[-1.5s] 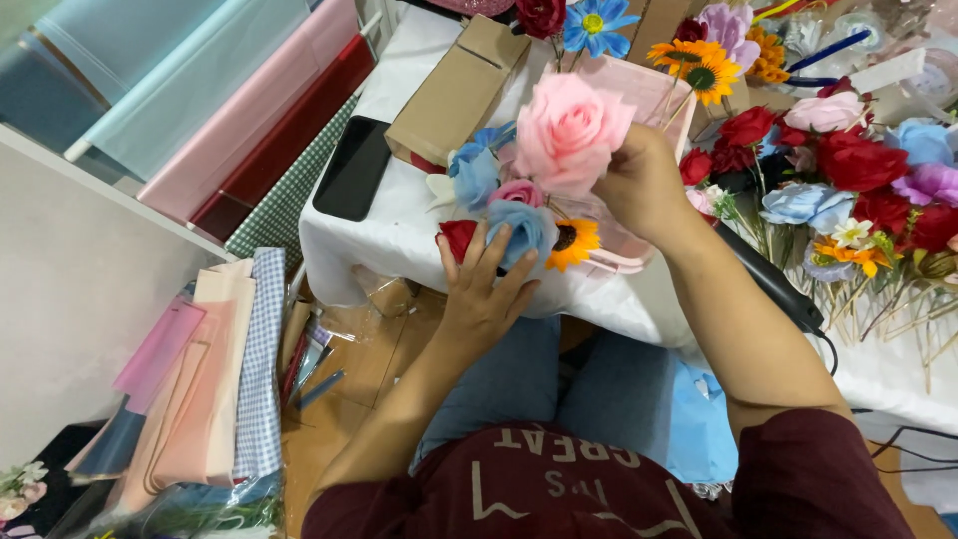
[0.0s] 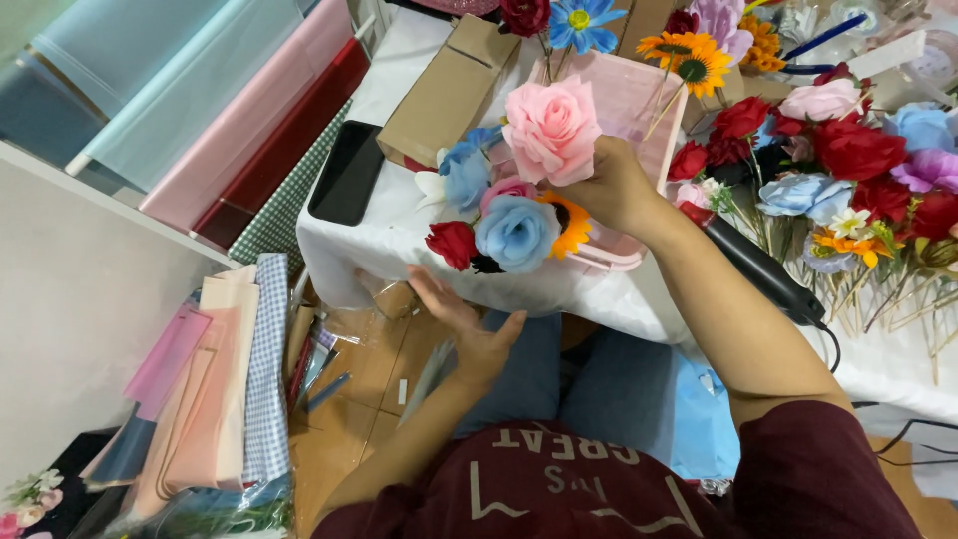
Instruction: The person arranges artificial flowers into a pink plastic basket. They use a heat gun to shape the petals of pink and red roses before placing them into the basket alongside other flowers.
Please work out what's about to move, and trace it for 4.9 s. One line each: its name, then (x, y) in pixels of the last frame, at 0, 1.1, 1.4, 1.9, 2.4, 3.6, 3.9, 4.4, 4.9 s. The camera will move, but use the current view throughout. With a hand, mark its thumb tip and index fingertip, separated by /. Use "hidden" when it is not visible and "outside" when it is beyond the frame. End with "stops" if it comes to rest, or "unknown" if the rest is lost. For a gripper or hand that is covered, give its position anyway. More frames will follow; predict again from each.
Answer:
large pink rose: (551, 129) (549, 138) (541, 146) (566, 144) (533, 138) (537, 122) stops
left hand: (528, 312)/(408, 280) (474, 237)/(399, 205) (483, 247)/(409, 210) (478, 258)/(399, 218) (479, 257)/(405, 220) (475, 266)/(391, 225) (456, 273)/(385, 229) (451, 299)/(410, 270) (538, 345)/(530, 333)
right hand: (541, 180)/(538, 160) (552, 174)/(554, 153) (558, 170)/(559, 152) (567, 176)/(568, 161) (531, 186)/(529, 176) (543, 202)/(536, 168) (611, 231)/(613, 175) (763, 293)/(786, 257) (753, 296)/(788, 255)

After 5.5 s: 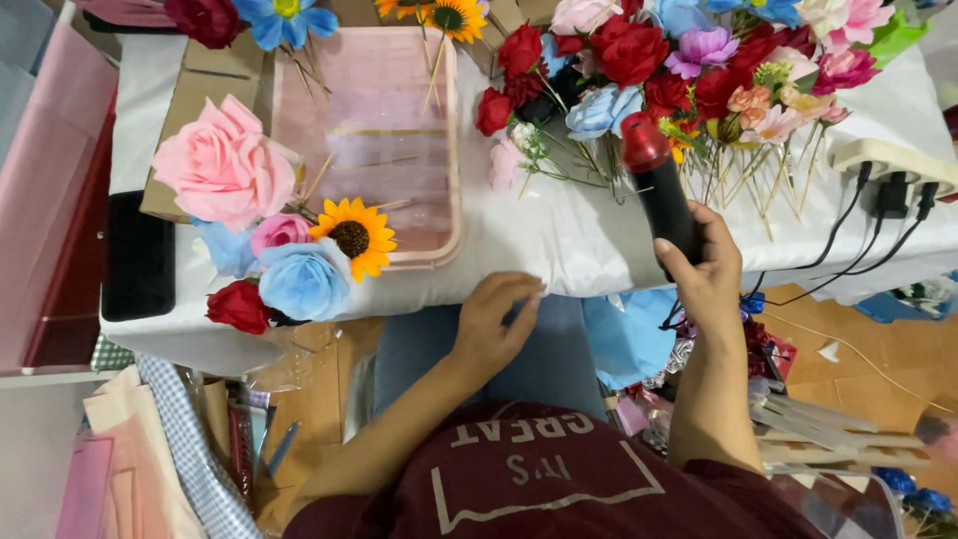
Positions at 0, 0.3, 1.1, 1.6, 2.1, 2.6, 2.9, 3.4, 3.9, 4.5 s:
black heat gun with red nozzle: (662, 195) (695, 217) (688, 233) (674, 242) (646, 246) (615, 324) (601, 349) (592, 402) (582, 340) (555, 349)
small pale pink flower with green sprig: (507, 163) (507, 163) (516, 147) (564, 186) (577, 230) (557, 286) (532, 294) (511, 254) (522, 286) (520, 304)
left hand: (537, 295)/(545, 287) (586, 229)/(569, 194) (563, 202)/(563, 195) (553, 236)/(554, 226) (563, 282)/(569, 253) (538, 333)/(541, 322) (523, 345)/(524, 324) (511, 320)/(506, 283) (516, 325)/(523, 320) (512, 337)/(525, 336)
right hand: (659, 241)/(685, 205) (675, 267)/(689, 236) (671, 281)/(677, 251) (668, 286)/(649, 261) (640, 290)/(621, 257) (617, 362)/(606, 316) (604, 382)/(586, 337) (606, 449)/(602, 374) (558, 381)/(580, 328) (543, 390)/(563, 343)

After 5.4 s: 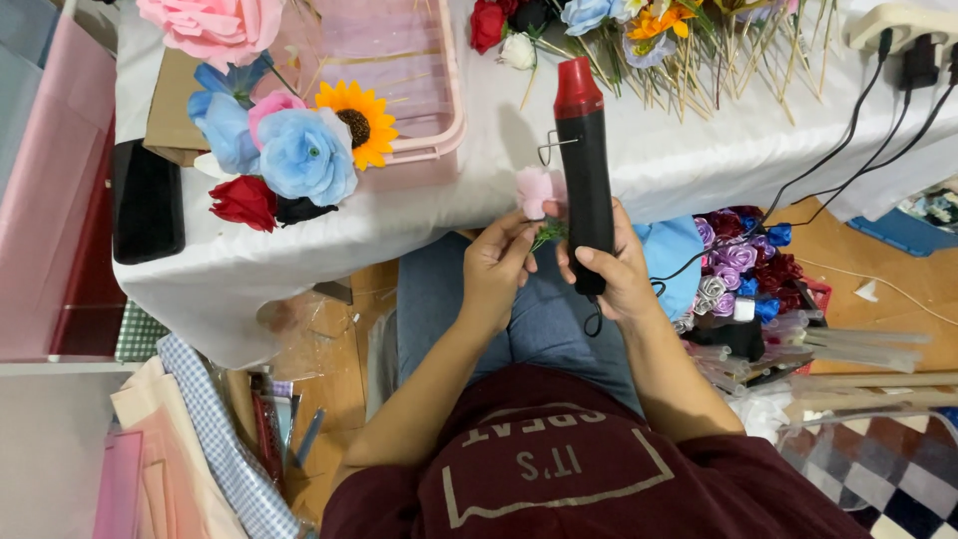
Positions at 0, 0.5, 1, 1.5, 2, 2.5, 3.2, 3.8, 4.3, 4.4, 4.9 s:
black heat gun with red nozzle: (585, 177) (604, 251) (579, 264) (597, 246) (594, 269) (585, 257) (604, 238) (587, 250) (597, 263) (591, 260) (601, 239)
small pale pink flower with green sprig: (536, 195) (528, 168) (523, 155) (522, 153) (521, 147) (528, 144) (516, 155) (519, 145) (513, 146) (523, 148) (517, 155)
left hand: (531, 234)/(534, 211) (520, 214)/(517, 173) (511, 208)/(499, 171) (508, 196)/(510, 179) (516, 193)/(512, 177) (515, 191)/(511, 175) (513, 200)/(511, 181) (511, 193)/(505, 173) (509, 192)/(502, 175) (513, 194)/(506, 176) (509, 200)/(504, 184)
right hand: (578, 251)/(581, 199) (633, 352)/(608, 259) (620, 337)/(597, 262) (633, 310)/(619, 240) (637, 336)/(621, 267) (623, 324)/(612, 261) (641, 311)/(635, 244) (625, 316)/(616, 248) (632, 325)/(624, 256) (625, 321)/(618, 253) (634, 309)/(629, 240)

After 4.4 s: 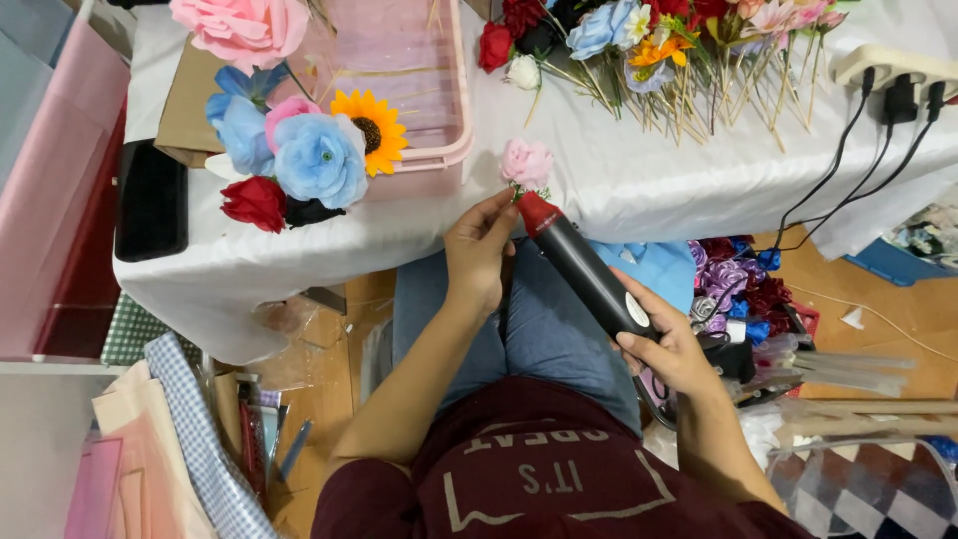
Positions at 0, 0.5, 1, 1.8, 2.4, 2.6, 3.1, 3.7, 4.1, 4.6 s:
black heat gun with red nozzle: (588, 275) (598, 256) (581, 278) (611, 247) (587, 271) (587, 268) (587, 263) (591, 260) (593, 266) (587, 260)
small pale pink flower with green sprig: (525, 166) (519, 173) (519, 164) (502, 164) (516, 170) (515, 170) (511, 175) (511, 175) (495, 161) (512, 170)
left hand: (515, 209)/(508, 192) (510, 215)/(505, 200) (513, 209)/(505, 192) (502, 206)/(505, 202) (512, 216)/(503, 205) (512, 221)/(506, 209) (509, 221)/(504, 208) (507, 227)/(501, 212) (501, 224)/(499, 205) (500, 222)/(509, 205)
right hand: (620, 336)/(615, 270) (629, 325)/(625, 258) (617, 340)/(609, 270) (633, 318)/(639, 254) (608, 326)/(607, 257) (614, 328)/(615, 258) (614, 327)/(615, 261) (615, 325)/(616, 260) (621, 333)/(619, 266) (618, 322)/(615, 255)

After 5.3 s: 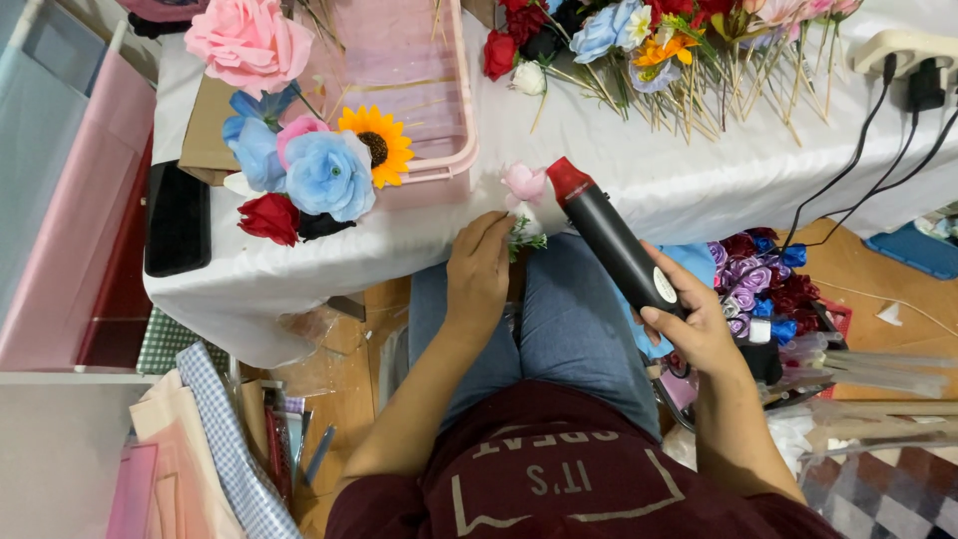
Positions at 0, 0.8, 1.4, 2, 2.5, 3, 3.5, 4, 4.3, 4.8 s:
black heat gun with red nozzle: (615, 246) (584, 266) (599, 253) (588, 275) (583, 280) (592, 267) (615, 253) (582, 273) (602, 266) (609, 266)
small pale pink flower with green sprig: (524, 186) (507, 169) (513, 177) (518, 170) (526, 172) (514, 172) (518, 175) (520, 171) (518, 173) (515, 184)
left hand: (501, 232)/(512, 213) (489, 225)/(498, 204) (494, 229)/(508, 210) (491, 224)/(499, 197) (501, 223)/(507, 212) (489, 219)/(502, 203) (482, 219)/(500, 203) (489, 214)/(501, 201) (491, 217)/(507, 205) (488, 222)/(506, 212)
right hand: (645, 312)/(644, 247) (619, 331)/(614, 265) (632, 323)/(628, 256) (629, 341)/(619, 272) (626, 346)/(612, 279) (630, 326)/(620, 268) (645, 310)/(638, 250) (620, 329)/(607, 270) (637, 316)/(624, 259) (656, 307)/(633, 259)

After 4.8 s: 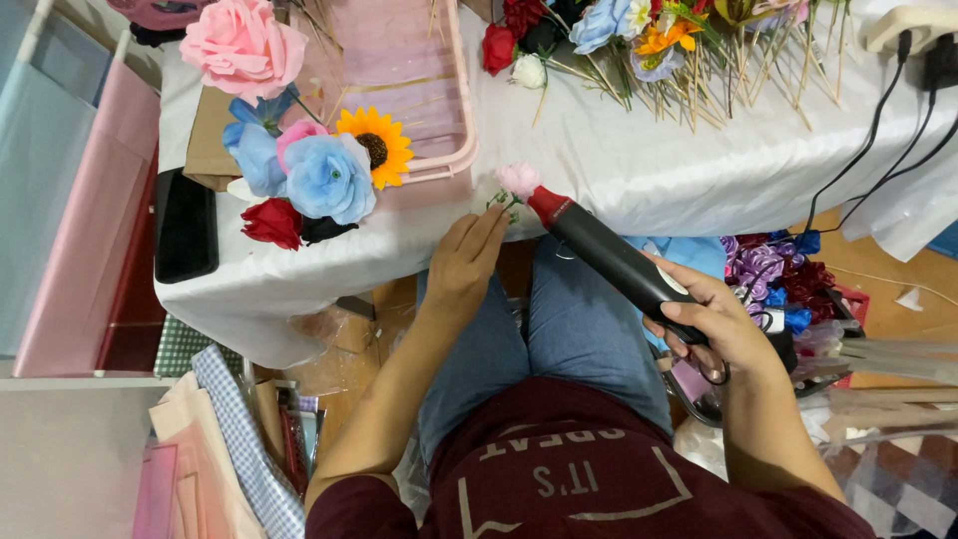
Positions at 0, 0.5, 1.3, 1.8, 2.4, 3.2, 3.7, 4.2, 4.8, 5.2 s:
black heat gun with red nozzle: (615, 262) (617, 262) (617, 268) (619, 267) (605, 257) (609, 260) (629, 247) (626, 240) (645, 241) (648, 253)
small pale pink flower with green sprig: (516, 181) (515, 183) (523, 165) (515, 159) (516, 166) (519, 160) (532, 153) (520, 170) (509, 155) (511, 153)
left hand: (490, 221)/(508, 210) (482, 216)/(501, 205) (489, 215)/(506, 187) (486, 206)/(498, 188) (490, 216)/(507, 196) (493, 196)/(500, 203) (498, 150)/(505, 167) (490, 124)/(498, 143) (453, 115)/(474, 129) (468, 111)/(479, 132)
right hand: (664, 303)/(640, 254) (668, 300)/(638, 250) (667, 312)/(635, 256) (673, 312)/(640, 258) (653, 295)/(622, 247) (655, 314)/(639, 255) (657, 311)/(659, 244) (654, 296)/(644, 231) (685, 307)/(675, 235) (691, 314)/(668, 242)

